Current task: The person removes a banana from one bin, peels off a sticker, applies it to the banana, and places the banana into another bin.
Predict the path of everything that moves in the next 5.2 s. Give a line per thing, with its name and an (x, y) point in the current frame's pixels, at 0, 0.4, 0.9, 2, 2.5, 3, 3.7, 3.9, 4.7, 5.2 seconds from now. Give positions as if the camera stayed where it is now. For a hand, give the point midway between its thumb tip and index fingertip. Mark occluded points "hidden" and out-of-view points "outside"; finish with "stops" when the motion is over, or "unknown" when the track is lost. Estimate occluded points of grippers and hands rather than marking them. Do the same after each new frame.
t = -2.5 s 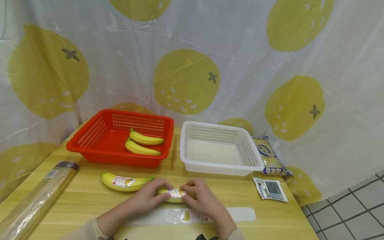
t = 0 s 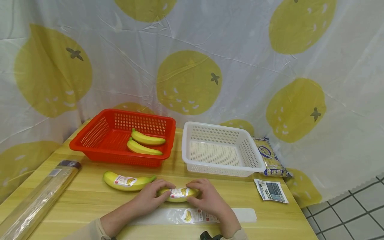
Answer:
yellow banana with label: (179, 195) (180, 194) (184, 195) (207, 142) stops
large green-tipped banana with label: (127, 183) (127, 183) (127, 183) (127, 183) (127, 183) (127, 183) (127, 183) (127, 183) (130, 184) (145, 187)
left hand: (170, 192) (170, 182) (187, 163) (186, 163) (186, 162) (186, 162) (187, 162) (178, 156) (120, 157) (120, 156)
right hand: (182, 194) (186, 195) (190, 196) (211, 144) (208, 148) (209, 148) (206, 137) (198, 144) (139, 184) (155, 190)

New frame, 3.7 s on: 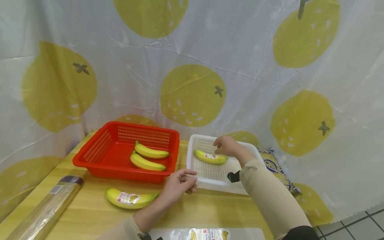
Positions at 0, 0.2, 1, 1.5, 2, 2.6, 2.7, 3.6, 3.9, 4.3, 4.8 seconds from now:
large green-tipped banana with label: (130, 199) (130, 199) (133, 200) (148, 204) (171, 213) (180, 214) (185, 214) (222, 207) (217, 159) (209, 168) (208, 167)
left hand: (192, 177) (183, 171) (123, 171) (123, 171) (136, 180) (156, 206) (161, 206) (190, 176) stops
right hand: (210, 149) (203, 157) (143, 200) (159, 207) (182, 215) (192, 216) (195, 215) (229, 207) (225, 165) (217, 169) (214, 172)

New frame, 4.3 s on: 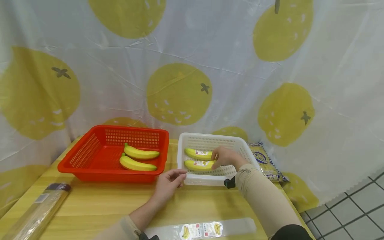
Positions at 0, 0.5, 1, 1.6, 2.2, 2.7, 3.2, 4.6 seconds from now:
left hand: (182, 175) (182, 176) (182, 175) (182, 175) (172, 163) (124, 154) (125, 163) (123, 164)
right hand: (208, 165) (206, 168) (205, 165) (206, 163) (200, 151) (156, 168) (152, 173) (152, 172)

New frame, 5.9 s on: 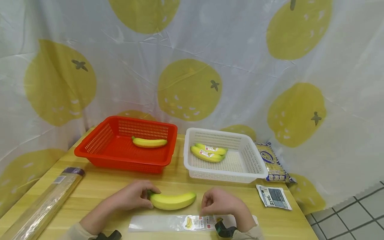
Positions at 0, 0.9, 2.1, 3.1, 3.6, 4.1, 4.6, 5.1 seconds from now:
white sticker backing strip: (193, 223) (185, 224) (170, 208) (171, 216) (170, 217) (171, 218) stops
banana label sticker: (194, 222) (185, 224) (164, 207) (168, 214) stops
left hand: (152, 201) (152, 194) (148, 204) (162, 219) stops
right hand: (197, 212) (186, 223) (175, 207) (169, 213) (166, 215) stops

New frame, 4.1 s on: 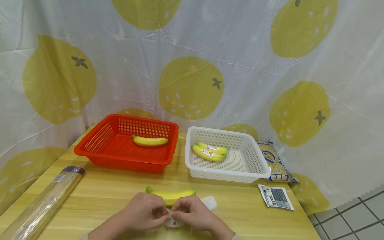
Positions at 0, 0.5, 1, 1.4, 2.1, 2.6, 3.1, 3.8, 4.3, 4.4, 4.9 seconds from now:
left hand: (163, 219) (162, 218) (162, 220) (162, 221) (161, 220) (160, 218) (159, 218) (154, 218) (150, 218) (150, 218) (148, 216)
right hand: (166, 217) (167, 217) (166, 218) (166, 218) (167, 218) (167, 217) (168, 217) (169, 218) (170, 221) (171, 221) (176, 220)

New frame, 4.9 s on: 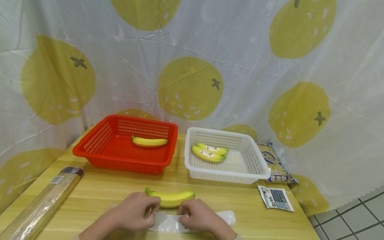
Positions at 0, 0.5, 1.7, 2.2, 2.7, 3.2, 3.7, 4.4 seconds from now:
banana label sticker: (169, 213) (167, 210) (173, 198) (171, 201) (171, 201) (171, 200) (171, 200) (172, 198)
left hand: (147, 217) (153, 211) (163, 197) (162, 202) (161, 201) (162, 202) (162, 203) (160, 198)
right hand: (175, 221) (174, 216) (175, 196) (173, 197) (172, 199) (171, 199) (170, 201) (172, 196)

